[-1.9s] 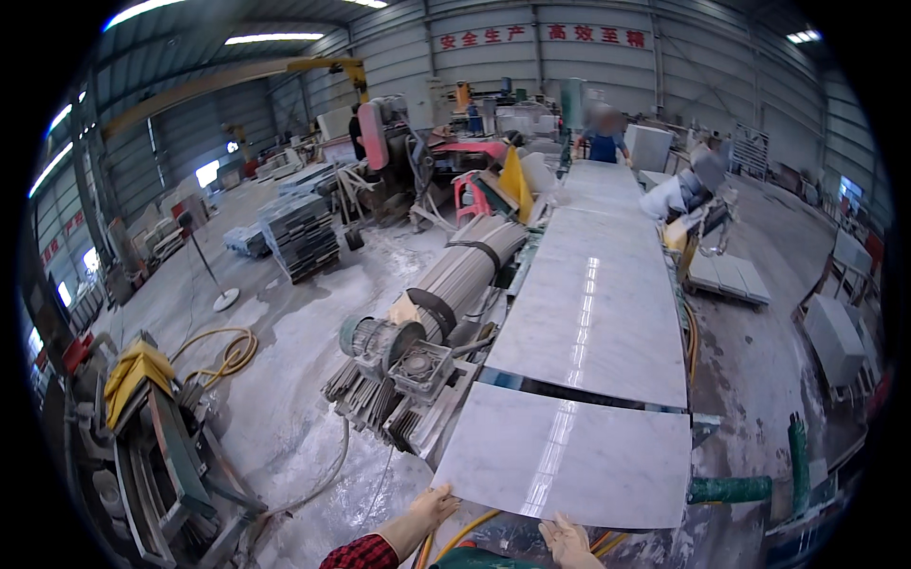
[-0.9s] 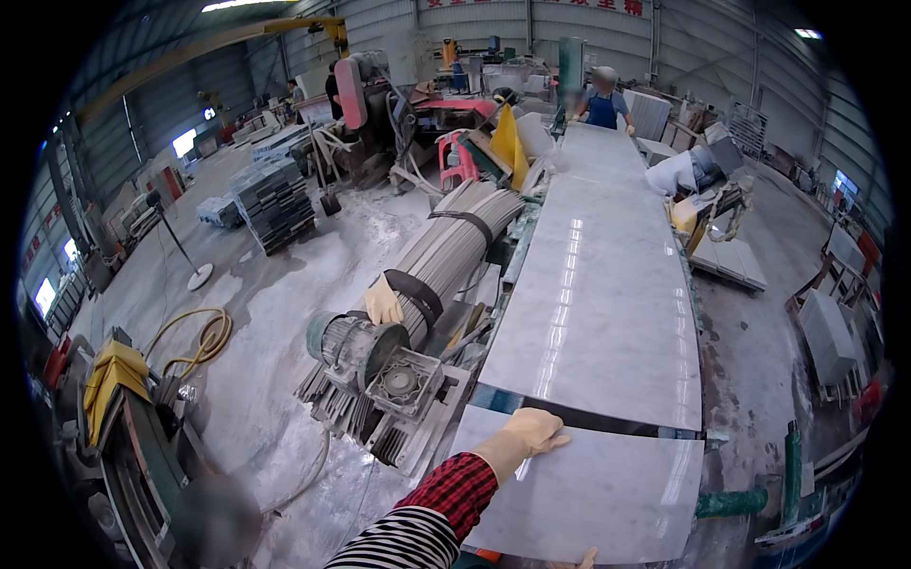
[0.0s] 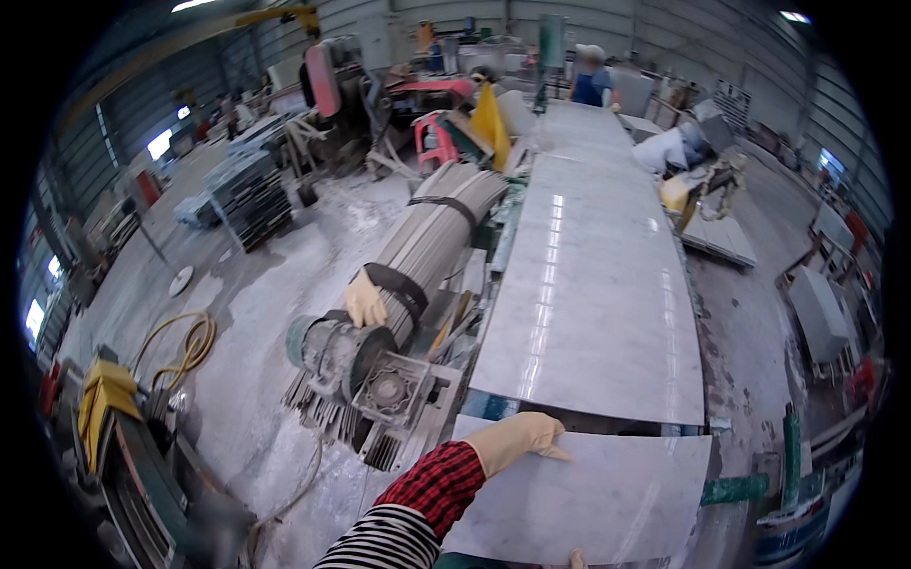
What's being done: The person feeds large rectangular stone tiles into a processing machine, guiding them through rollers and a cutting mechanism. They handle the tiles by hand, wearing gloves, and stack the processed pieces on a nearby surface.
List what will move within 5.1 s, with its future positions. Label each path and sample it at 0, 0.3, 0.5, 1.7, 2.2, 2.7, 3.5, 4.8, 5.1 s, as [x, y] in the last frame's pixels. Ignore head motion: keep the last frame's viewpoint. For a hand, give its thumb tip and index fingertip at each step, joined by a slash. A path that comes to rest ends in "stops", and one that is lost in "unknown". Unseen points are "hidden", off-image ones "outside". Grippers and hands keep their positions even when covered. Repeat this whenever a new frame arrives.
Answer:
white marble tile: [576, 496] [574, 496] [582, 500] [805, 521] hidden hidden hidden hidden hidden
left hand: [569, 462]/[555, 438] [562, 456]/[541, 436] [558, 450]/[541, 434] [764, 477]/[746, 479] [767, 524]/[747, 524] [771, 523]/[749, 522] [766, 527]/[755, 535] [777, 520]/[766, 523] [772, 486]/[763, 478]
right hand: [581, 554]/[558, 557] [565, 556]/[541, 562] [567, 553]/[541, 558] [770, 544]/[764, 540] outside outside outside outside outside

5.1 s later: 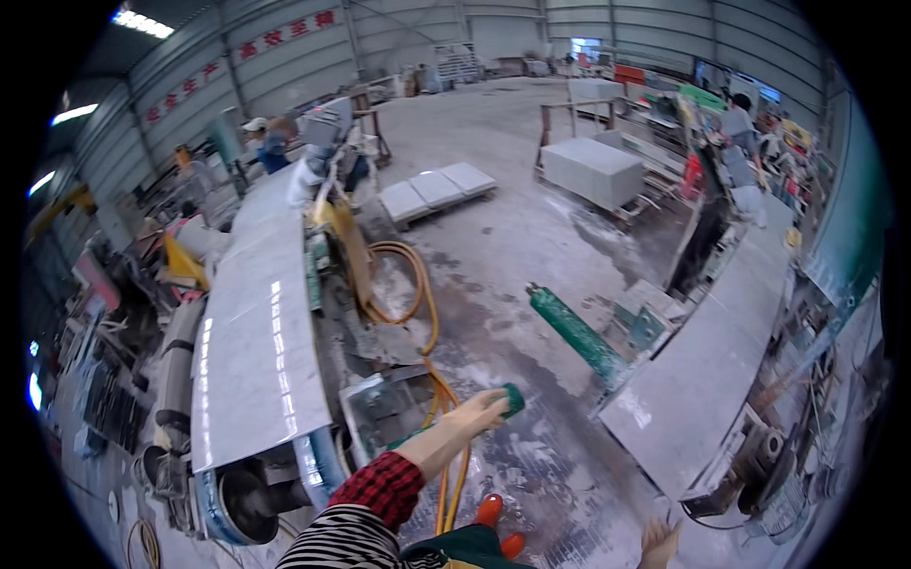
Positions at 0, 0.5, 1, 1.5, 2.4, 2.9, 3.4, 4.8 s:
left hand: [507, 402]/[508, 394] [274, 463]/[276, 460] [222, 469]/[210, 456] [220, 466]/[211, 453] [221, 472]/[213, 461] [224, 470]/[213, 457] [219, 469]/[210, 457] [218, 474]/[207, 462]
right hand: [681, 518]/[660, 517] [607, 516]/[589, 521] [379, 438]/[391, 433] [321, 420]/[316, 405] [318, 422]/[313, 408] [322, 421]/[320, 404] [333, 422]/[333, 403] [327, 432]/[325, 413]

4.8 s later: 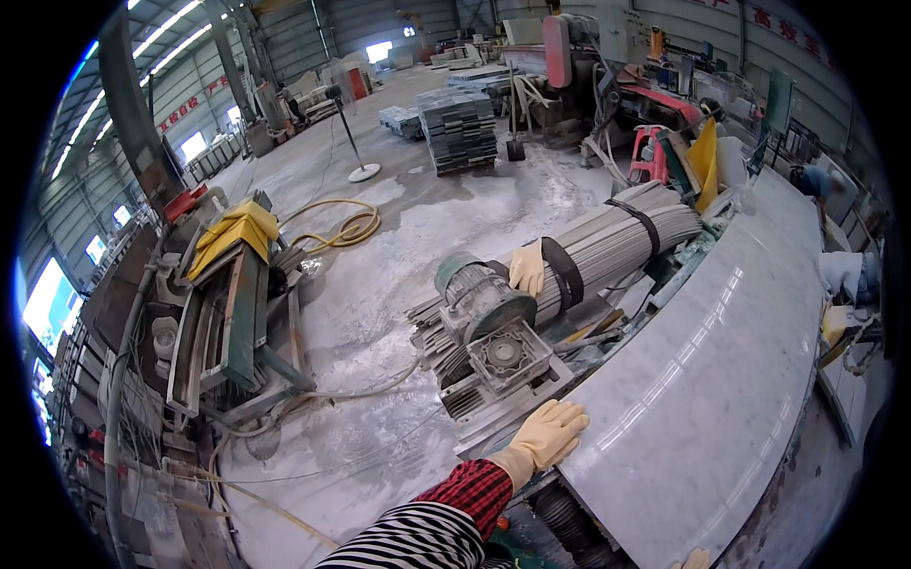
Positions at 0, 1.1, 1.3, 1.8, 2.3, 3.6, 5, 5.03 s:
left hand: [574, 440]/[587, 421] [569, 445]/[581, 426] [567, 446]/[578, 427] [565, 446]/[577, 428] [559, 448]/[570, 429] [549, 445]/[563, 428] [585, 518]/[622, 512] [585, 520]/[623, 514]
right hand: [679, 562]/[698, 547] [674, 566]/[693, 552] [673, 568]/[694, 553] outside/[692, 556] outside/[685, 559] outside outside outside

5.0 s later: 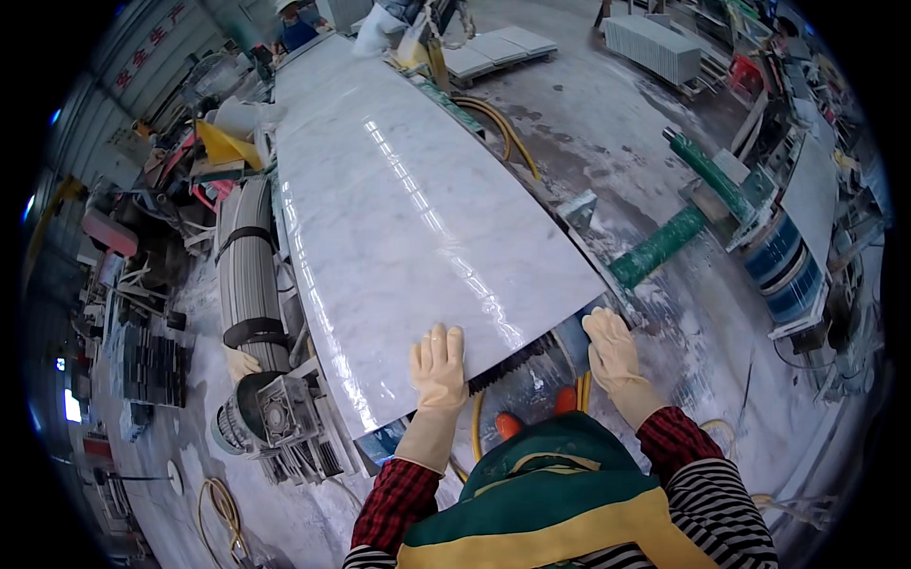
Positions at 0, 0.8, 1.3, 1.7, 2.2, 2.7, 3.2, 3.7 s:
white marble tile: [448, 306] [452, 286] [445, 278] [454, 284] [440, 310] [432, 276] [446, 256] [452, 271]
left hand: [459, 367]/[455, 330] [392, 365]/[415, 320] [381, 370]/[400, 325] [385, 376]/[405, 328] [427, 367]/[436, 337] [416, 427]/[410, 416] [416, 421]/[410, 414] [425, 425]/[407, 405]
right hand: [597, 344]/[588, 323] [618, 352]/[617, 345] [619, 344]/[619, 340] [598, 346]/[595, 338] [464, 353]/[457, 356] [521, 279]/[518, 282] [526, 256]/[525, 274] [524, 272]/[520, 286]

